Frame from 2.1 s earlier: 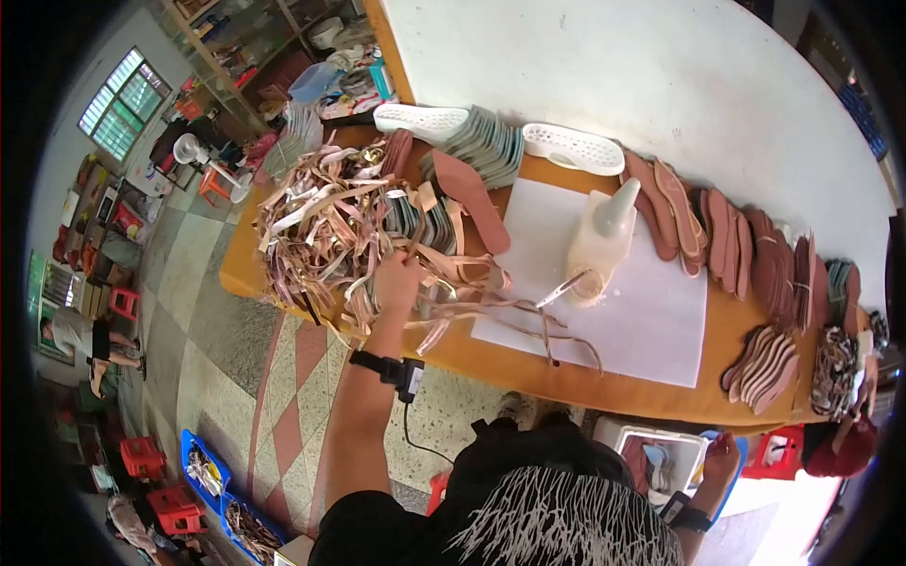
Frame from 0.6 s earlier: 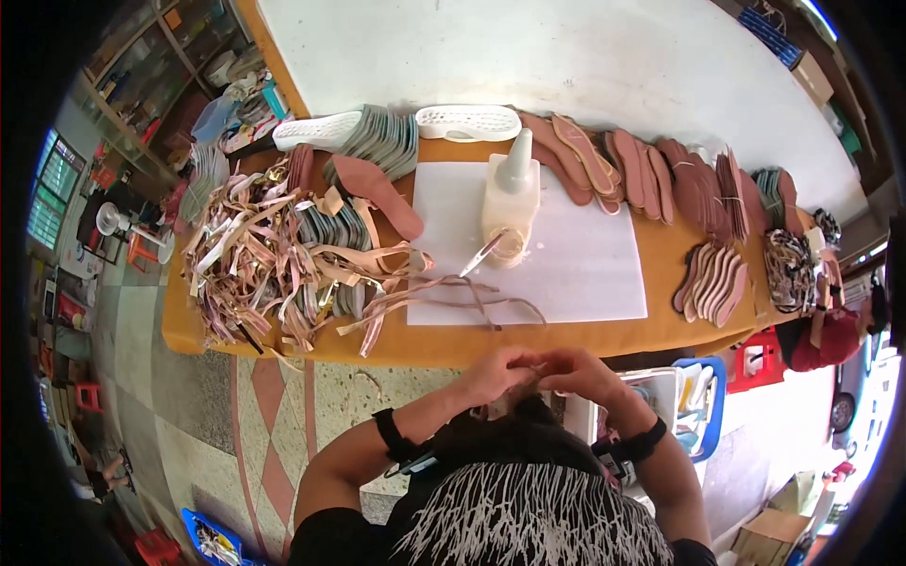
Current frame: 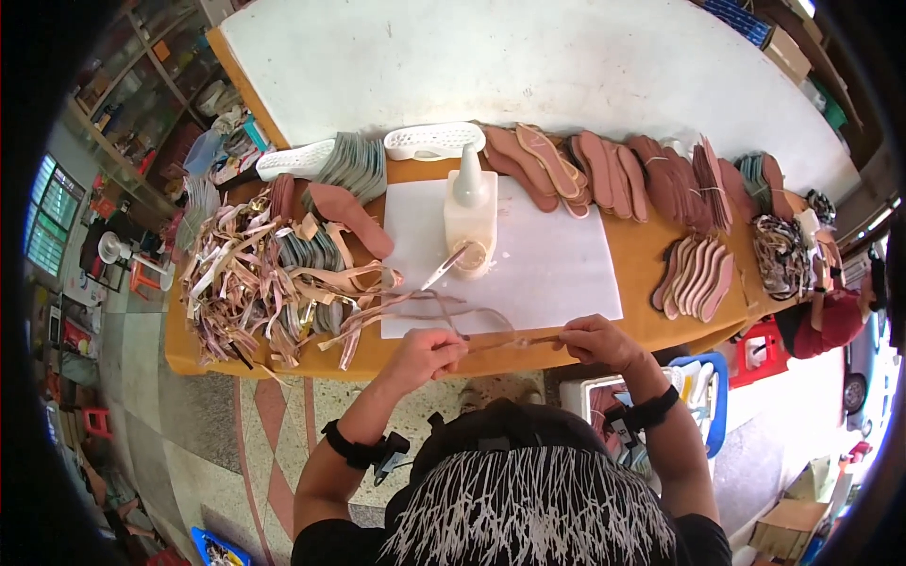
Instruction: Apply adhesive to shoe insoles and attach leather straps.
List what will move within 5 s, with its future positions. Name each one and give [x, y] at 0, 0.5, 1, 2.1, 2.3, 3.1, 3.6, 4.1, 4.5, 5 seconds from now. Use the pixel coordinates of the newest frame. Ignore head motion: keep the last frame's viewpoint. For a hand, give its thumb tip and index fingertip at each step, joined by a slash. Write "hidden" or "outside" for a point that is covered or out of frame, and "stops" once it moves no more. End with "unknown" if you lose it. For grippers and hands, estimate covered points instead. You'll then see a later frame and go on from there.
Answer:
thin pinkish-brown leather strap: [512, 342] [526, 343] [500, 329] [617, 314] [620, 308] [603, 306] [611, 296] [606, 297] [615, 305] [607, 306]
left hand: [463, 349]/[462, 354] [455, 351]/[456, 346] [408, 327]/[412, 324] [595, 328]/[599, 313] [598, 316]/[600, 305] [590, 312]/[589, 306] [596, 308]/[592, 302] [598, 308]/[594, 305] [618, 304]/[612, 307] [596, 309]/[596, 318]
right hand: [562, 338]/[559, 348] [584, 330]/[585, 337] [575, 322]/[573, 338] [651, 321]/[649, 311] [658, 317]/[662, 313] [622, 306]/[627, 289] [627, 296]/[610, 279] [624, 288]/[613, 288] [624, 290]/[615, 293] [646, 273]/[639, 272]

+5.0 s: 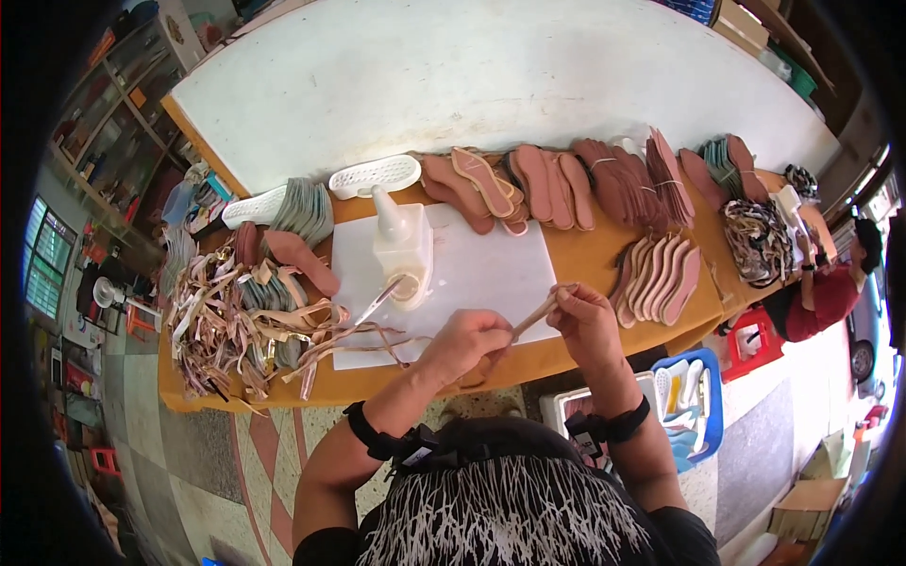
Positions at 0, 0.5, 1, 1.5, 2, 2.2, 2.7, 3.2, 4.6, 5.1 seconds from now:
thin pinkish-brown leather strap: [521, 328] [518, 320] [494, 335] [491, 346] [456, 339] [439, 339] [417, 342] [428, 359] [497, 319] [487, 312]
left hand: [507, 333]/[511, 341] [515, 309]/[517, 309] [479, 351]/[490, 353] [447, 381]/[462, 387] [432, 373]/[443, 378] [430, 359]/[441, 364] [407, 350]/[415, 368] [407, 374]/[419, 382] [470, 355]/[468, 357] [460, 363]/[456, 362]
right hand: [564, 289]/[556, 289] [523, 300]/[519, 301] [551, 284]/[548, 284] [560, 285]/[557, 285] [531, 295]/[507, 313] [470, 322]/[443, 336] [421, 340]/[415, 343] [462, 322]/[453, 327] [495, 318]/[485, 327] [478, 326]/[472, 333]

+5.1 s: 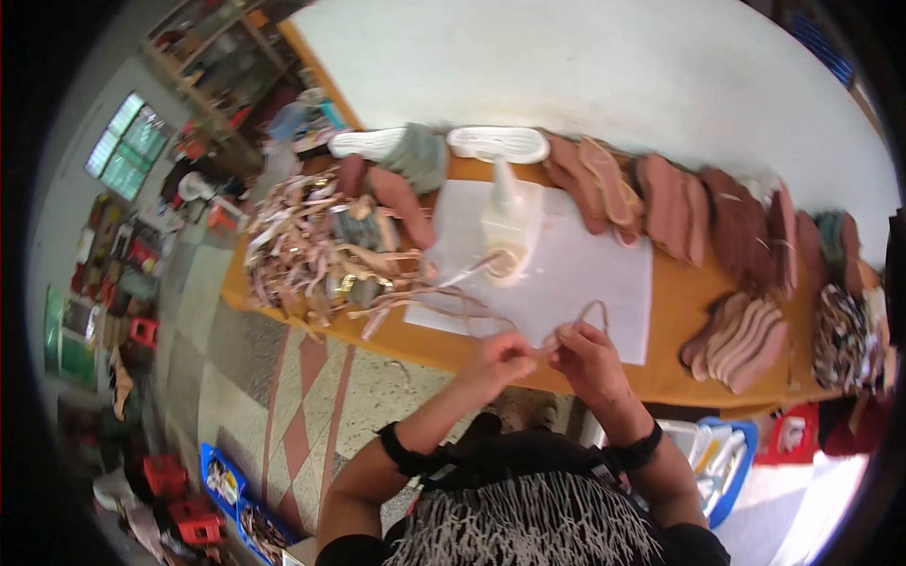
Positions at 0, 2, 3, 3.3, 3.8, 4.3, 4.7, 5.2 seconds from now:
pinkish-tan leather sandal strap: hidden hidden [338, 260] [370, 278] [390, 294] [412, 293] [420, 309] [466, 341]
silver-white strap: hidden hidden [292, 239] [326, 248] [331, 252] [321, 234] [343, 230] [343, 230]
left hand: [533, 361]/[529, 358] [274, 229]/[272, 230] [324, 259]/[328, 253] [355, 276]/[364, 277] [347, 259]/[352, 268] [338, 229]/[341, 234] [377, 274]/[382, 264] [444, 339]/[450, 340]
right hand: [564, 330]/[556, 335] [576, 299]/[572, 297] [344, 259]/[348, 271] [371, 266]/[372, 270] [377, 285]/[381, 292] [414, 288]/[416, 297] [421, 307]/[422, 308] [485, 349]/[487, 343]

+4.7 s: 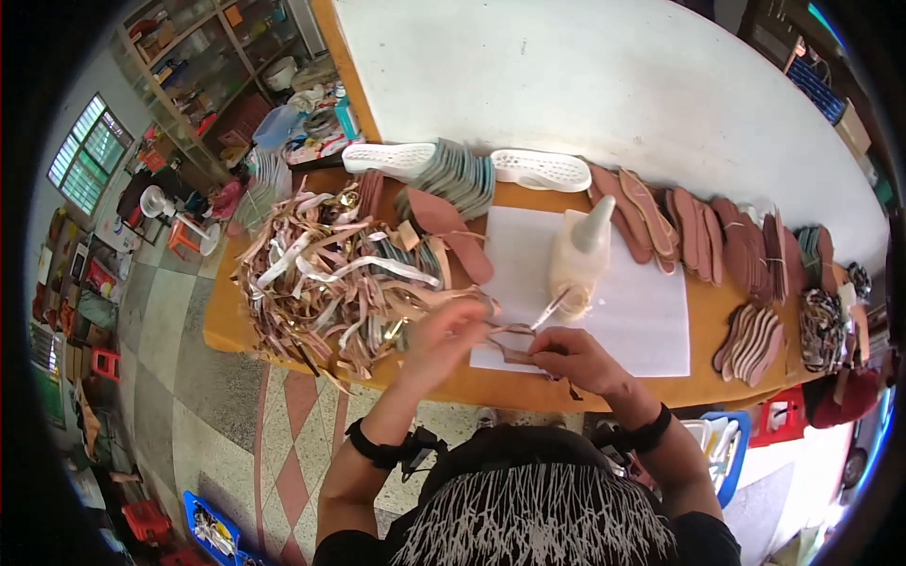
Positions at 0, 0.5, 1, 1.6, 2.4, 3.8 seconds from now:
pinkish-tan leather sandal strap: [532, 359] [590, 386] [629, 386] [628, 378] [584, 363] [584, 374]
left hand: [477, 324]/[477, 311] [572, 388]/[571, 388] [580, 388]/[580, 384] [542, 370]/[543, 371] [468, 352]/[468, 345] [572, 370]/[573, 360]
right hand: [537, 358]/[532, 358] [612, 391]/[605, 384] [674, 390]/[670, 391] [699, 383]/[697, 387] [666, 367]/[667, 373] [589, 387]/[582, 380]

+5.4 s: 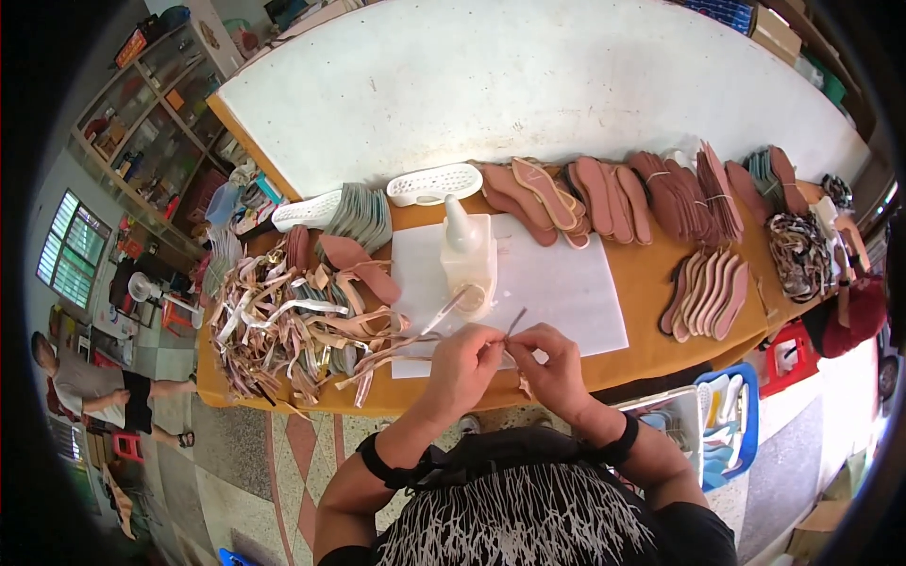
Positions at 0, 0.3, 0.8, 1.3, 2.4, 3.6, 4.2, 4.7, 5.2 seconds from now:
pinkish-tan leather sandal strap: [510, 344] [513, 342] [513, 348] [510, 352] [496, 365] [498, 351] [504, 352] [502, 381] [451, 383]
left hand: [500, 343]/[496, 338] [498, 336]/[498, 335] [502, 337]/[502, 337] [501, 337]/[499, 331] [499, 327]/[499, 329] [439, 313]/[441, 323] [445, 339]/[465, 341] [507, 376]/[515, 362] [401, 373]/[392, 358]
right hand: [513, 347]/[515, 346] [517, 339]/[517, 338] [518, 327]/[510, 330] [516, 334]/[513, 335] [507, 340]/[501, 343] [527, 378]/[520, 385] [526, 374]/[521, 381] [519, 391]/[512, 394] [523, 394]/[527, 403]

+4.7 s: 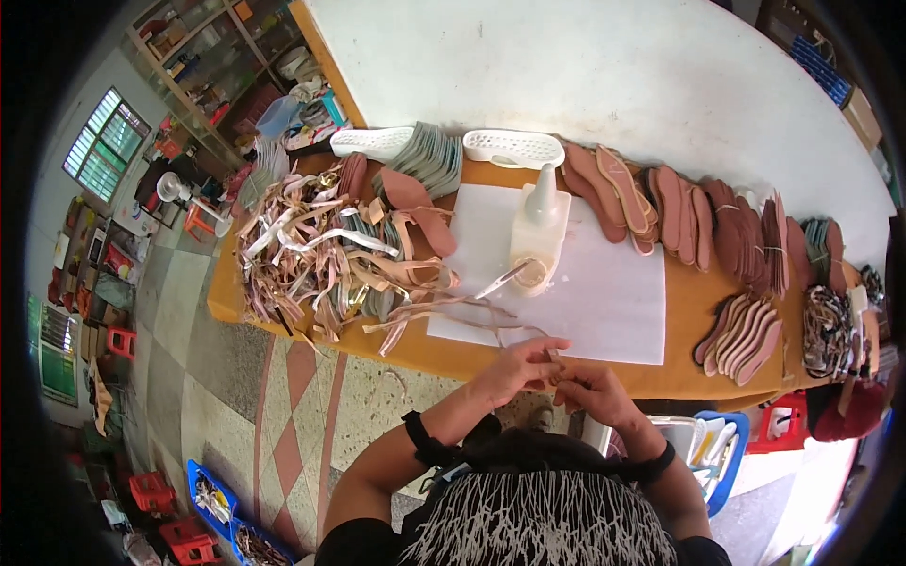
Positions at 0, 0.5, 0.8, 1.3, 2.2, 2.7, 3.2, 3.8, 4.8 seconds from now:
pinkish-tan leather sandal strap: [555, 368] [495, 356] [488, 340] [505, 327] [497, 325] stops
left hand: [555, 362]/[563, 350] [440, 331]/[434, 313] [423, 320]/[413, 306] [432, 311]/[426, 298] [414, 341]/[414, 337] [407, 369]/[407, 364] [424, 355]/[423, 355] [491, 425]/[500, 424] [546, 458]/[548, 459]
right hand: [563, 381]/[554, 383] [557, 383]/[558, 393] [561, 359]/[559, 358] [569, 331]/[578, 333] [702, 352]/[697, 357] [691, 316]/[711, 312] [690, 337]/[709, 325] [690, 386]/[698, 382] [729, 344]/[727, 337]

